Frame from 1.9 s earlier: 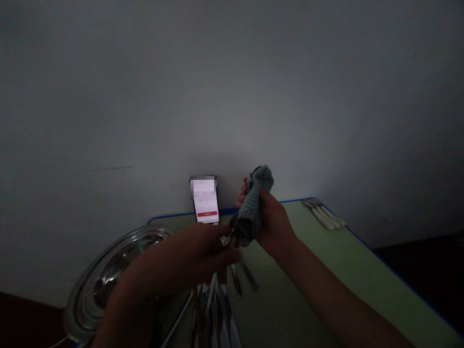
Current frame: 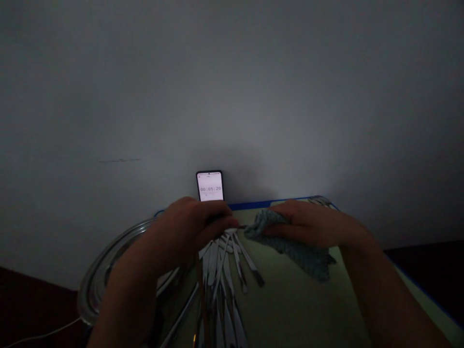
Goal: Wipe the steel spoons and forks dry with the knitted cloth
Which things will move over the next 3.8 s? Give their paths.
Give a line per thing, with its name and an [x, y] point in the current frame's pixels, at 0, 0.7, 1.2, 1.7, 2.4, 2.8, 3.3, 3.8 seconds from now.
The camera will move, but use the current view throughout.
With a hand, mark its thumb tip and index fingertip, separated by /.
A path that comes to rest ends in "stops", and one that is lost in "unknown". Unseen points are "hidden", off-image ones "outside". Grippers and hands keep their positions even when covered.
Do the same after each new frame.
blue-green knitted cloth: [294, 247] [292, 249] [302, 238] [286, 232] [293, 240] [271, 238] [297, 244] [285, 256]
steel spoon: [244, 227] [240, 227] [246, 221] [251, 217] [250, 219] [250, 221] [249, 224] [238, 231]
left hand: [234, 222]/[230, 229] [233, 233]/[236, 227] [221, 230]/[216, 229] [255, 228]/[249, 220] [240, 233]/[240, 217] [256, 240]/[255, 235] [237, 234]/[237, 224] [231, 242]/[235, 222]
right hand: [262, 234]/[259, 240] [262, 234]/[262, 239] [273, 220]/[272, 227] [272, 218]/[271, 223] [267, 226]/[267, 226] [247, 223]/[254, 229] [268, 231]/[274, 237] [254, 243]/[263, 249]

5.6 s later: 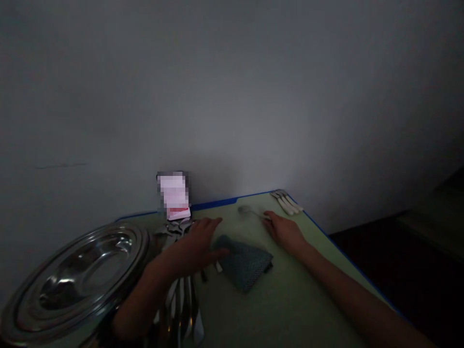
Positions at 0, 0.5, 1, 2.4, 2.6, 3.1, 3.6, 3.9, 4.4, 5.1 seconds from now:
blue-green knitted cloth: [244, 263] [244, 263] [244, 263] [244, 263] [244, 263] [244, 263] [244, 263] [244, 263] [244, 263] [229, 267]
steel spoon: [260, 216] [271, 207] [272, 205] [275, 209] stops
round-bowled steel spoon: hidden hidden hidden hidden hidden hidden hidden [179, 272] [182, 267] [186, 254]
left hand: [225, 250]/[222, 220] [241, 257]/[244, 237] [237, 263]/[242, 241] [192, 237]/[188, 239] [193, 245]/[192, 244] [179, 226]/[185, 222] [188, 237]/[186, 231] [185, 236]/[183, 226] [190, 242]/[188, 243] [198, 231]/[193, 241]
right hand: [265, 221]/[262, 215] [275, 216]/[269, 210] [277, 215]/[273, 208] [221, 259]/[217, 256] [215, 257]/[218, 256] [214, 256]/[218, 255] [215, 256]/[218, 255] [214, 255]/[218, 254] [215, 255]/[218, 255] [222, 233]/[224, 239]

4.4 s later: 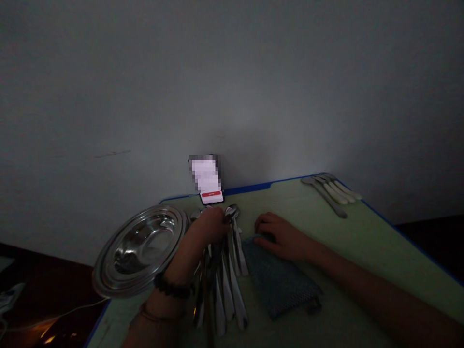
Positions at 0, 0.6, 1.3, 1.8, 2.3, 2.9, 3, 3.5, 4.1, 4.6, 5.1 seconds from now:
blue-green knitted cloth: [278, 278] [274, 258] [280, 234] [283, 221] [266, 233] [265, 219] [268, 217] [266, 215] [263, 219] [269, 207] [272, 205]
round-bowled steel spoon: [221, 249] [226, 239] [244, 228] [248, 226] [249, 228] [251, 230] [252, 227] [250, 232] [256, 230] [258, 223] [259, 223]
left hand: [227, 226]/[224, 227] [235, 216]/[231, 227] [252, 225]/[256, 229] [252, 224]/[257, 235] [255, 232]/[257, 244] stops
right hand: [255, 243]/[258, 242] [262, 219]/[264, 226] unknown

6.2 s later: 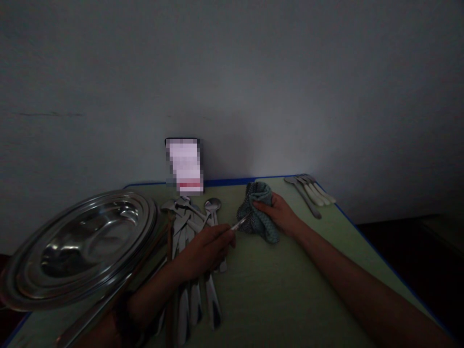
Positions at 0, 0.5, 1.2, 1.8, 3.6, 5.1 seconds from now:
left hand: [235, 233]/[233, 246] [232, 230]/[231, 244] [234, 231]/[233, 246] [236, 232]/[232, 247] [238, 233]/[237, 245] [240, 243]/[232, 261]
right hand: [254, 203]/[253, 199] [258, 201]/[255, 200] [264, 190]/[258, 205] [254, 203]/[254, 196] unknown

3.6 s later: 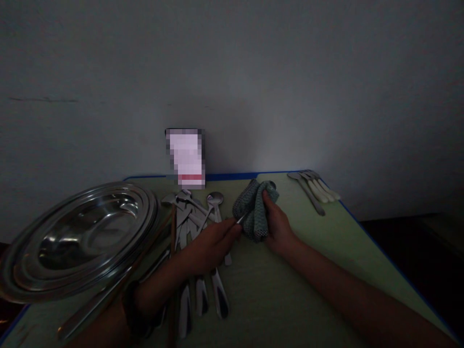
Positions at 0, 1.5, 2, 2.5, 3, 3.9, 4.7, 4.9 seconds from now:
blue-green knitted cloth: hidden [260, 203] [258, 207] [257, 207] [257, 208] [252, 216] [225, 236] [222, 235]
round-bowled steel spoon: [240, 220] [248, 223] [247, 222] [247, 222] [247, 223] [254, 187] [152, 173] [168, 174]
left hand: [241, 227]/[241, 240] [243, 238]/[235, 256] [236, 238]/[235, 256] [236, 240]/[235, 257] [236, 238]/[235, 257] [244, 233]/[239, 249] [72, 52]/[141, 108] [146, 102]/[178, 143]

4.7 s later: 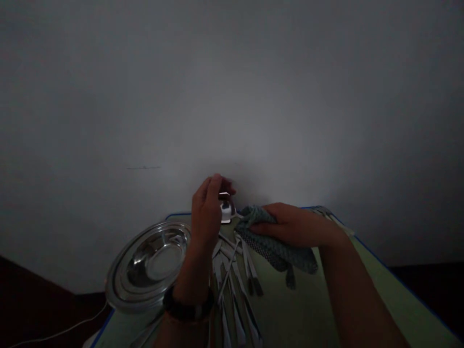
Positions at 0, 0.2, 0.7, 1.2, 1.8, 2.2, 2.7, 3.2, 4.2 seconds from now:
blue-green knitted cloth: [272, 246] [269, 247] [257, 239] [287, 228] [296, 237] [294, 230] [292, 222] [283, 212] [267, 200]
round-bowled steel spoon: [238, 215] [237, 214] [233, 217] [249, 214] [254, 210] [257, 204] [249, 196] [246, 182] hidden
left hand: [220, 175]/[232, 187] [228, 181]/[237, 196] [234, 209]/[230, 224] [230, 204]/[226, 221] [267, 209]/[264, 212] [264, 220]/[259, 198] [243, 197]/[239, 182] [244, 176]/[250, 176] [263, 201]/[257, 222]
right hand: [252, 233]/[251, 238] [249, 229]/[248, 232] [243, 229]/[246, 229] [273, 221]/[271, 223] [276, 224]/[276, 231] [272, 215]/[270, 224] [277, 214]/[271, 219] [276, 200]/[266, 204] [263, 190]/[259, 188]

